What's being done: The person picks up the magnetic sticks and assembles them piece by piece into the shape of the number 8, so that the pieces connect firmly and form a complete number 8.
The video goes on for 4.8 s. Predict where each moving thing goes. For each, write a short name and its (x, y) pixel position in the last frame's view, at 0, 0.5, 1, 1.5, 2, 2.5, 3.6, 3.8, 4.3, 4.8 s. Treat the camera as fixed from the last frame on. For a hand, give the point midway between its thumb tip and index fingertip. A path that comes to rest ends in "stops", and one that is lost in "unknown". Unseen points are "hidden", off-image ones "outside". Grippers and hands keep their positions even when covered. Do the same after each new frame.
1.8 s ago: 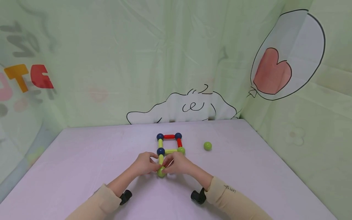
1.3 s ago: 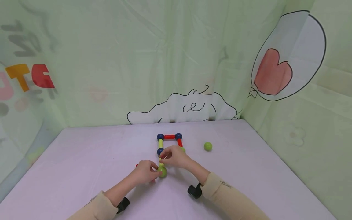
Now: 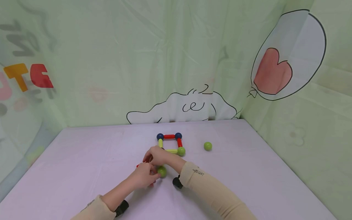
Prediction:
red magnetic stick: (139, 165) (148, 159) (159, 155) (170, 155) (181, 156) (186, 158) (184, 159) stops
left hand: (168, 176) (170, 174) (171, 172) stops
right hand: (154, 163) (158, 159) (169, 155) (180, 155) (190, 157) (196, 159) (192, 159) (192, 159) (192, 159) (196, 156)

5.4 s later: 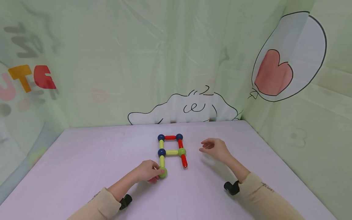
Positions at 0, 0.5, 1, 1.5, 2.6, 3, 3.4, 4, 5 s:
green magnetic ball: (209, 147) (209, 147) (208, 148) (202, 158) (190, 171) (187, 172) stops
right hand: (209, 146) (216, 143) (215, 148) (210, 156) (198, 170) (196, 170) stops

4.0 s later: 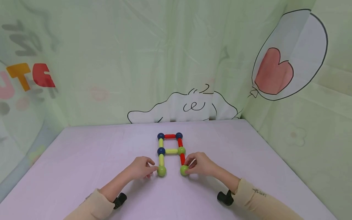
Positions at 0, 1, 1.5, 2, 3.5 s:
red magnetic stick: hidden (145, 169) (146, 163) (162, 164) hidden
left hand: (165, 167) (153, 169) (155, 166) (170, 165) unknown

